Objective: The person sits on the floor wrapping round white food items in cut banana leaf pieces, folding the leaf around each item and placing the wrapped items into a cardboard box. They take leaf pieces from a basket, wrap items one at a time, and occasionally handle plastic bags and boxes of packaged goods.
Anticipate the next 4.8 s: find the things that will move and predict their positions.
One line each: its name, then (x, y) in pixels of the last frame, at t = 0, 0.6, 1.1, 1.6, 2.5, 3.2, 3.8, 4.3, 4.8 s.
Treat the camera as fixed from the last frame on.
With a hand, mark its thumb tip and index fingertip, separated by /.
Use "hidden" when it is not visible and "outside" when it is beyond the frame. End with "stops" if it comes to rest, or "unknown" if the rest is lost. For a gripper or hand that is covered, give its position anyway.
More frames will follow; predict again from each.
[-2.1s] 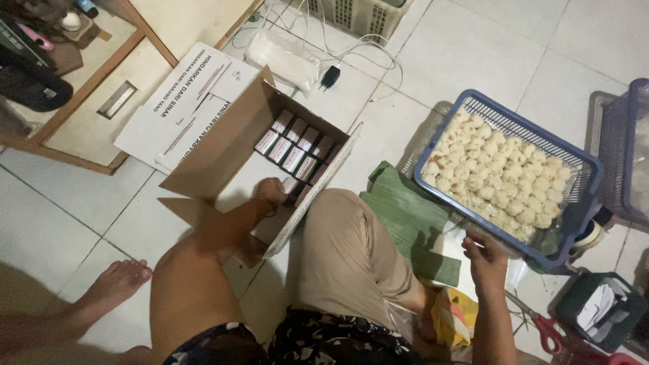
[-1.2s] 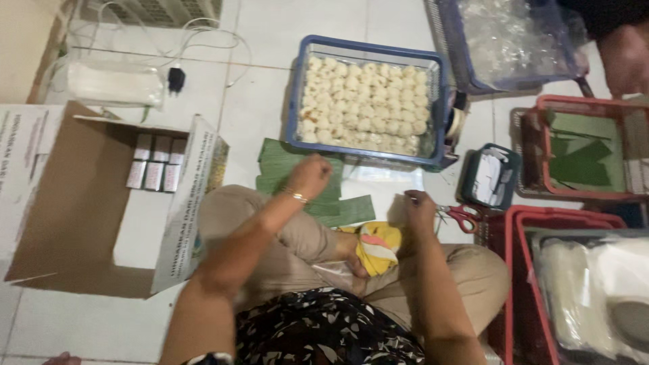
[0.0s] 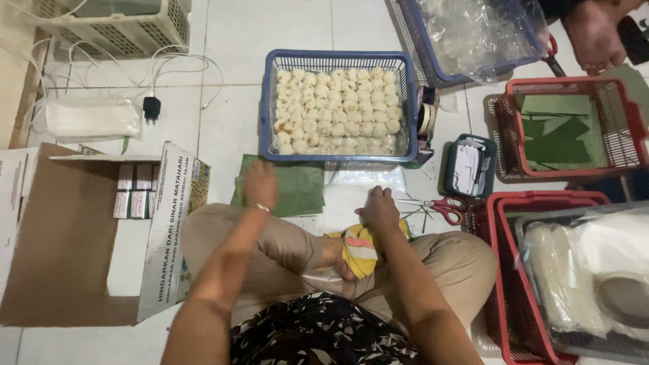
translucent plastic wrapping sheet: hidden (350, 204) (344, 205) (343, 202) (288, 111) (315, 139) (336, 177) (361, 167) (353, 156)
round white food ball: hidden hidden hidden hidden hidden (331, 135) (372, 173) (355, 170) (336, 164)
left hand: (272, 175)/(272, 167) (339, 203)/(328, 188) (343, 196)/(326, 186) (339, 193)/(331, 193) (312, 132)/(313, 132) (339, 131)/(338, 128) (339, 179)/(336, 175) (318, 164)/(347, 154) (331, 168)/(339, 142)
right hand: (356, 210)/(373, 192) (357, 213)/(368, 194) (355, 214)/(359, 193) (357, 202)/(363, 183) (360, 204)/(361, 188) (361, 191)/(361, 184) (372, 178)/(372, 165) (359, 181)/(366, 162) (346, 185)/(343, 171)

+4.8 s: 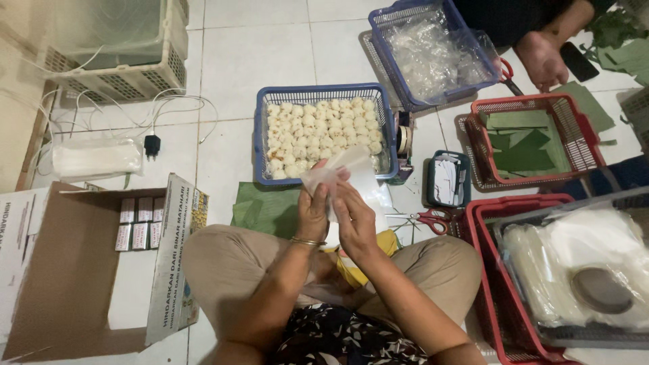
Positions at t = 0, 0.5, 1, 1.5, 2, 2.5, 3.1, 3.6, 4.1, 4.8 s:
translucent plastic wrapping sheet: (339, 174) (339, 179) (330, 171) (328, 168) (340, 181) (325, 185) (303, 199) (314, 196) (345, 197) (288, 202)
round white food ball: (324, 182) (323, 182) (322, 181) (320, 180) (327, 183) (324, 188) (305, 202) (317, 197) (348, 197) (293, 199)
left hand: (321, 186)/(327, 163) (320, 184)/(331, 180) (307, 179)/(326, 173) (333, 184)/(322, 164) (336, 185)/(330, 165) (331, 191)/(325, 171) (303, 191)/(292, 178) (261, 201)/(251, 199) (234, 192)/(233, 191) (271, 177)/(299, 177)
right hand: (335, 200)/(331, 188) (340, 203)/(327, 190) (328, 186)/(327, 178) (342, 184)/(350, 161) (337, 196)/(358, 163) (339, 194)/(338, 176) (312, 203)/(308, 194) (324, 195)/(316, 189) (354, 198)/(350, 192) (303, 201)/(302, 187)

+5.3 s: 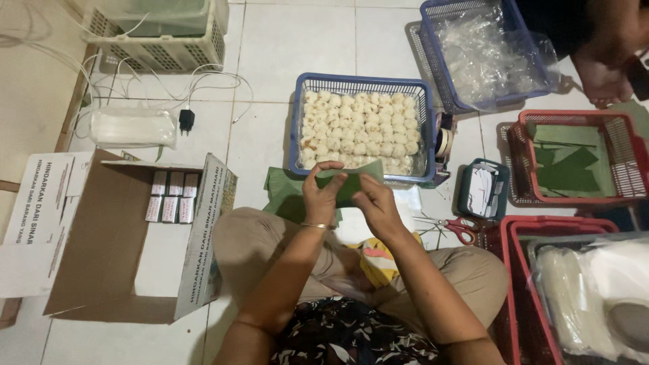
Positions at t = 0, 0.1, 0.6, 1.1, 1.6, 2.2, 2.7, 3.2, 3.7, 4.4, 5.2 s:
banana leaf wrapper: (350, 182) (353, 180) (370, 168) (375, 169) (413, 201) (401, 202) (398, 210) (371, 199) (375, 193) (381, 203) (385, 198)
clear plastic film: hidden hidden hidden hidden (374, 195) (380, 194) (355, 194) (351, 198) (362, 193) hidden hidden
left hand: (344, 172)/(340, 164) (346, 174)/(338, 162) (350, 188)/(343, 150) (364, 174)/(345, 141) (359, 188)/(355, 188) (368, 192)/(360, 185) (337, 188)/(334, 183) (332, 184)/(337, 185) (362, 194)/(361, 172) (346, 213)/(346, 197) (356, 203)/(351, 186)
right hand: (350, 194)/(346, 185) (350, 192)/(350, 180) (356, 193)/(363, 171) (373, 181)/(379, 168) (401, 202)/(404, 199) (385, 205)/(390, 199) (386, 203)/(392, 197) (372, 196)/(376, 187) (376, 191)/(375, 188) (483, 180)/(485, 182) (479, 182)/(479, 184)

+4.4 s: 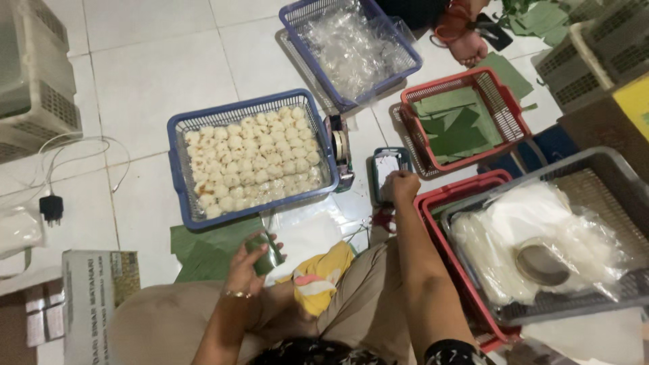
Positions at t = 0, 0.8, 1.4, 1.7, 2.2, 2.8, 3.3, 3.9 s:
banana leaf wrapper: (264, 253) (266, 245) (238, 256) (238, 257) (240, 250) (283, 243) (285, 222) (283, 227)
white printed paper label: hidden (387, 169) (267, 243) (254, 248) (246, 246) hidden hidden hidden
left hand: (265, 249)/(262, 232) (268, 239)/(259, 222) (241, 247)/(226, 224) (249, 248)/(229, 224) (248, 237)/(234, 221) (269, 237)/(271, 232) (267, 219)/(265, 216) (279, 243)/(272, 240)
right hand: (389, 168)/(391, 169) (386, 171)/(387, 172) (270, 246)/(268, 233) (261, 241)/(262, 231) (251, 268)/(248, 230) (352, 163)/(352, 163) (349, 175)/(349, 173) (351, 182)/(352, 185)

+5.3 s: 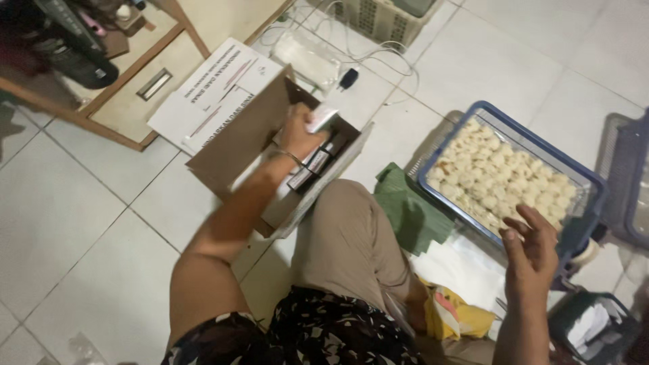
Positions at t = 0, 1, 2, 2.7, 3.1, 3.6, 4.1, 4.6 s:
translucent plastic wrapping sheet: hidden hidden (464, 279) (470, 275) (432, 154) (442, 164) (444, 163) (483, 238)
left hand: (327, 136)/(313, 123) (341, 130)/(339, 115) (464, 277)/(484, 250) (462, 267)/(458, 259) (432, 143)/(430, 139) (448, 186)/(444, 188) (444, 199)/(445, 193) (482, 238)/(484, 233)
right hand: (505, 233)/(522, 210) (522, 274)/(528, 270) (482, 276)/(487, 271) (522, 282)/(515, 279) (490, 272)/(483, 271) (482, 272)/(478, 271) (478, 273)/(474, 271) (493, 262)/(520, 251)

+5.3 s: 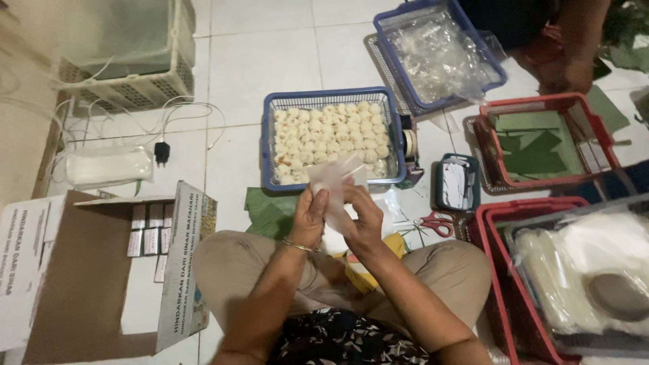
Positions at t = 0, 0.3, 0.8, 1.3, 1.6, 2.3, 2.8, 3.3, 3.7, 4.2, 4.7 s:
translucent plastic wrapping sheet: (337, 182) (327, 172) (339, 179) (347, 196) (368, 192) (357, 202) (370, 205) (334, 215) (333, 221) hidden hidden
round white food ball: (320, 190) (317, 188) (336, 191) (347, 201) (374, 196) (362, 206) (375, 209) (338, 215) (331, 221) hidden hidden
narrow banana leaf strip: hidden hidden hidden hidden (280, 210) (231, 151) (226, 161) stops
banana leaf wrapper: hidden hidden hidden hidden hidden (288, 207) (288, 206) (312, 222) (336, 214) (336, 204) (337, 224)
left hand: (326, 189)/(331, 164) (326, 193)/(313, 167) (346, 195)/(343, 177) (347, 192)/(344, 187) (282, 223)/(271, 220) (242, 190)/(231, 169) (262, 200)/(261, 198) (291, 204)/(307, 212) (307, 204)/(333, 195) (337, 212)/(325, 191) (335, 224)/(331, 195)
right hand: (333, 208)/(337, 190) (332, 201)/(333, 184) (338, 204)/(346, 184) (355, 207)/(357, 188) (377, 201)/(371, 192) (368, 207)/(365, 199) (381, 211)/(379, 204) (346, 217)/(342, 206) (339, 220)/(341, 213) (343, 210)/(354, 192) (358, 212)/(357, 206)

